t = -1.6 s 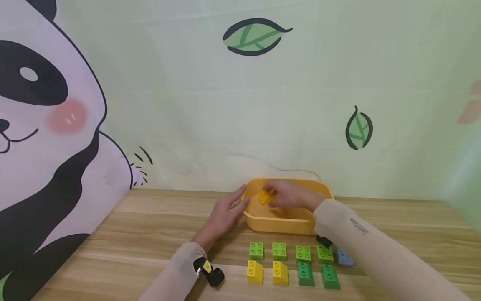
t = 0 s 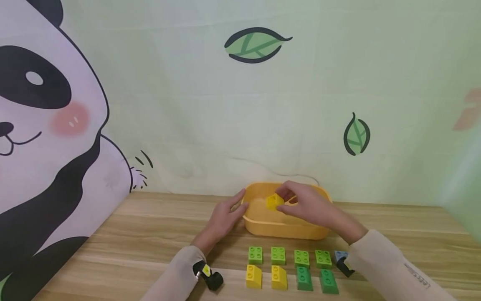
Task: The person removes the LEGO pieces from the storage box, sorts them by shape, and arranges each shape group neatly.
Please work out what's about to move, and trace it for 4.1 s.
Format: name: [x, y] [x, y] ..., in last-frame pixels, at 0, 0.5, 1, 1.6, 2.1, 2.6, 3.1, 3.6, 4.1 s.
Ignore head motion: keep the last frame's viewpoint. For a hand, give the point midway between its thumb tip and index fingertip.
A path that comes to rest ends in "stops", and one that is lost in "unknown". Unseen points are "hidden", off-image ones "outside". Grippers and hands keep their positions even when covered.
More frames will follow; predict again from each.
yellow sloped LEGO brick: [274, 201] [288, 213] [300, 225] [307, 234] [321, 235] [328, 240] [338, 251] [345, 271] [350, 279]
right hand: [270, 198] [283, 208] [294, 219] [300, 225] [306, 225] [312, 231] [324, 244] [331, 260] [335, 266]

